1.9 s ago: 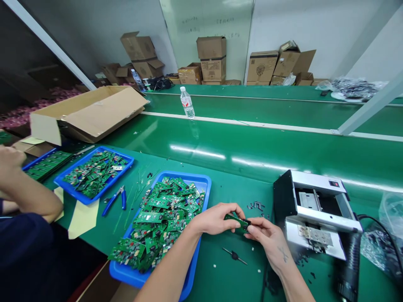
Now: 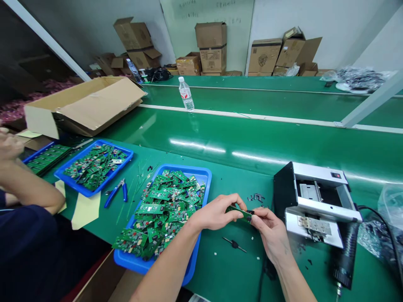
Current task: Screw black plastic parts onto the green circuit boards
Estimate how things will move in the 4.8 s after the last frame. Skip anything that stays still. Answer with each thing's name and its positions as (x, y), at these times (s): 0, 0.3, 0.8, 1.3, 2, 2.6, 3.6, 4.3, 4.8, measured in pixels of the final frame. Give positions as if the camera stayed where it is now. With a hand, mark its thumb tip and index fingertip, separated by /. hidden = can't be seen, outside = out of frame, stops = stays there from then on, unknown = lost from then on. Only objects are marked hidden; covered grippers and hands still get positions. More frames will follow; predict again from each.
green circuit board: (241, 211) (241, 211) (241, 214) (242, 214) (266, 232) (270, 220) (277, 219) stops
black electric screwdriver: (347, 252) (347, 252) (347, 252) (347, 252) (347, 252) (347, 252) outside outside outside
small black plastic part: (250, 215) (251, 216) (250, 216) (252, 217) (277, 238) (280, 223) (287, 221) stops
left hand: (242, 215)/(246, 212) (242, 216)/(246, 213) (244, 219)/(248, 213) (244, 218)/(249, 215) (269, 236)/(273, 236) (275, 220)/(274, 220) (282, 220)/(279, 220) stops
right hand: (254, 217)/(255, 214) (254, 221)/(256, 221) (255, 219)/(256, 219) (256, 220)/(256, 221) (283, 243)/(278, 238) (345, 239)/(349, 236) unknown

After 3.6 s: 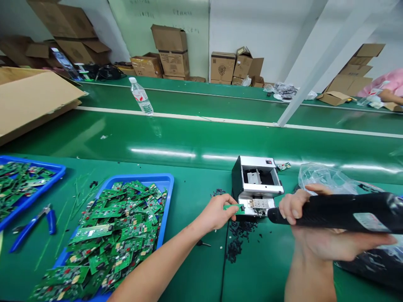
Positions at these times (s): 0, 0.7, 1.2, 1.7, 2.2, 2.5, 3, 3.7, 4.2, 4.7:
black electric screwdriver: (337, 212) (323, 209) (318, 206) (312, 214) (284, 189) (277, 190) (302, 207) (308, 213) (279, 207) hidden
right hand: (402, 237)/(312, 189) (362, 239)/(290, 196) (376, 234)/(291, 195) outside/(297, 192) (358, 212)/(271, 179) (339, 210)/(266, 185) outside/(291, 191) (400, 255)/(293, 198) (396, 249)/(283, 193) (371, 261)/(270, 204)

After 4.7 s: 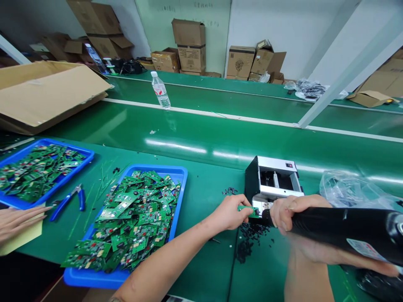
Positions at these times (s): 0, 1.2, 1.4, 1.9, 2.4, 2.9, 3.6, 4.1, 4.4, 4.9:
green circuit board: (249, 211) (232, 201) (232, 199) (238, 216) (247, 231) (249, 234) (250, 232) (247, 231) (242, 214) (244, 207)
black electric screwdriver: hidden (298, 230) (302, 227) (302, 227) (302, 227) (302, 227) (302, 227) (302, 227) (302, 227) (333, 232)
left hand: (252, 211)/(251, 212) (242, 209)/(238, 205) (241, 204)/(238, 207) (240, 220)/(237, 218) (253, 235)/(253, 231) (255, 240)/(257, 235) (256, 238)/(258, 233) (253, 237)/(256, 235) (249, 219)/(249, 217) (251, 212)/(247, 206)
right hand: outside/(297, 211) (297, 215)/(299, 221) (301, 218)/(306, 217) (255, 234)/(251, 231) (261, 236)/(260, 237) (262, 243)/(262, 245) (263, 240)/(262, 242) (260, 241)/(257, 242) unknown

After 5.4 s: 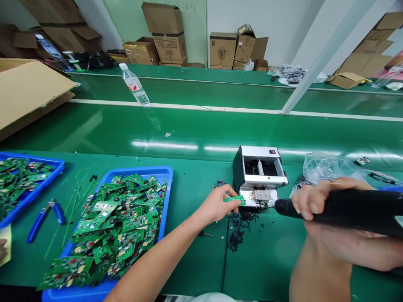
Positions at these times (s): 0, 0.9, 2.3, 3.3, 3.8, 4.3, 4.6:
green circuit board: (234, 200) (225, 202) (224, 202) (225, 202) (224, 203) (222, 205) (208, 175)
black electric screwdriver: (343, 211) hidden hidden (305, 213) hidden (300, 212) (309, 203)
left hand: (240, 202)/(235, 201) (242, 202)/(237, 200) (242, 202)/(238, 201) (241, 203)/(238, 201) (242, 203)/(237, 201) (241, 203)/(237, 201) (217, 177)/(216, 173)
right hand: outside/(333, 184) outside/(294, 180) outside/(290, 181) outside/(304, 188) outside/(284, 188) outside/(298, 183) (354, 196)/(304, 182)

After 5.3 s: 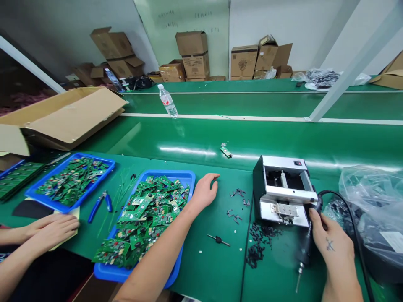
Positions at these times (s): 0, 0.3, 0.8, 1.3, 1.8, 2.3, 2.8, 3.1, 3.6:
green circuit board: hidden hidden hidden (199, 185) (220, 202) (223, 204) (222, 212) stops
small black plastic part: hidden hidden hidden hidden (228, 220) (233, 217) (235, 210) stops
left hand: (216, 182)/(220, 177) (179, 185)/(178, 178) (171, 190)/(174, 186) (198, 185)/(202, 187) (223, 202)/(221, 200) (224, 217)/(223, 208) (225, 214)/(228, 204) (227, 216)/(230, 209) (228, 217)/(230, 210)
right hand: (311, 211)/(313, 215) (318, 214)/(327, 208) (232, 217)/(224, 209) (234, 217)/(230, 216) (233, 218)/(228, 216) (237, 212)/(234, 209) (237, 211)/(237, 207) (237, 213)/(237, 210) (237, 215)/(237, 212)

